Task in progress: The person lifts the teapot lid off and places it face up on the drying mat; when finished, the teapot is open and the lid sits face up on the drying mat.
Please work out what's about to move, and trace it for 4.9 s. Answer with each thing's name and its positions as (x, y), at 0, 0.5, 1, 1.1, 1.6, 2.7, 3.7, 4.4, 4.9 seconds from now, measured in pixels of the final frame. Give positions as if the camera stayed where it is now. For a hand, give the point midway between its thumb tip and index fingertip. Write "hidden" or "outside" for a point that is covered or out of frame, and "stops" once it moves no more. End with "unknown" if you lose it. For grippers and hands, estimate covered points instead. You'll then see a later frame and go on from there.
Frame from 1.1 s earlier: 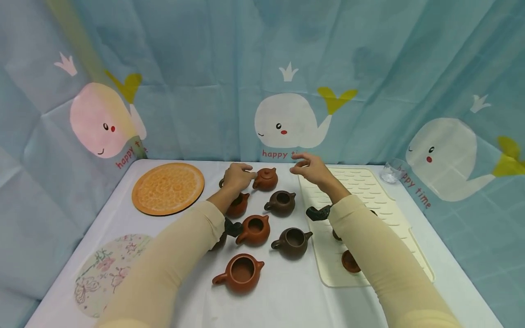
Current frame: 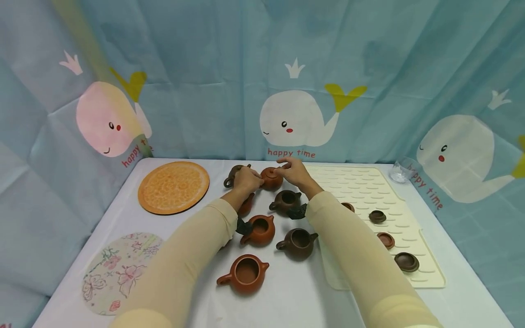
small red clay teapot lid: (272, 173) (272, 173) (270, 172) (269, 172) (271, 170) (276, 166) (288, 163) (313, 168) (336, 171)
right hand: (270, 167) (267, 169) (265, 171) (266, 171) (268, 170) (270, 160) (280, 164) (305, 167) (328, 171)

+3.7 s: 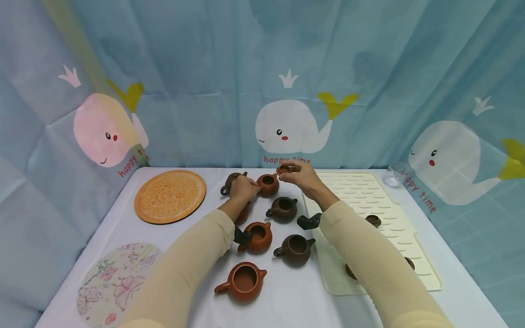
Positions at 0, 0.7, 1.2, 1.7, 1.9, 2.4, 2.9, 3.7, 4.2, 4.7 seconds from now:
small red clay teapot lid: (284, 169) (308, 173) (331, 176) (348, 182) (352, 185) (359, 193) (362, 198) stops
left hand: (253, 188) (253, 189) (253, 189) (253, 189) (253, 189) (253, 189) (254, 189) (253, 189) (251, 184) (240, 175)
right hand: (276, 170) (300, 173) (323, 177) (342, 182) (347, 185) (353, 193) (357, 200) (359, 203) (362, 197) (362, 190)

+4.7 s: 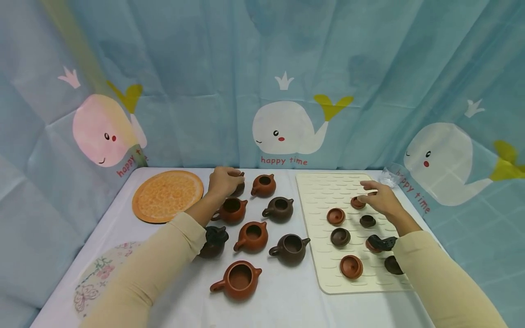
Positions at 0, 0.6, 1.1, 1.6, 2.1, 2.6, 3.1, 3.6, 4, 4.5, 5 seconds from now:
left hand: (236, 175) (217, 182) (214, 186) stops
right hand: (356, 190) (344, 184) (325, 177) (296, 167) (271, 167) (253, 170) (241, 172) (232, 177) (228, 175) stops

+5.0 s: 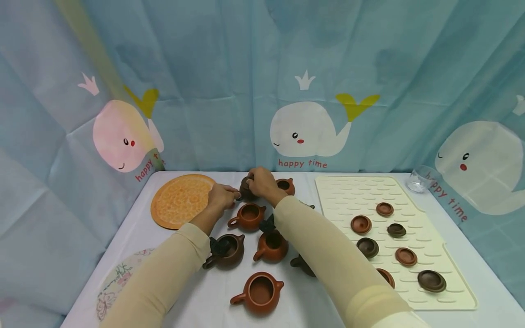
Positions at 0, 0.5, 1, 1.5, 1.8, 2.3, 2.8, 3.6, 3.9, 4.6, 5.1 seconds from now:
dark brown clay teapot lid: (249, 182) (250, 177) (251, 174) (255, 171) (260, 168) (271, 166) (289, 169) (330, 172) (343, 179) (352, 190) hidden
right hand: (242, 180) (248, 179) (248, 169) (248, 168) (250, 167) (262, 167) (279, 169) (322, 173) (335, 180) (346, 191) unknown

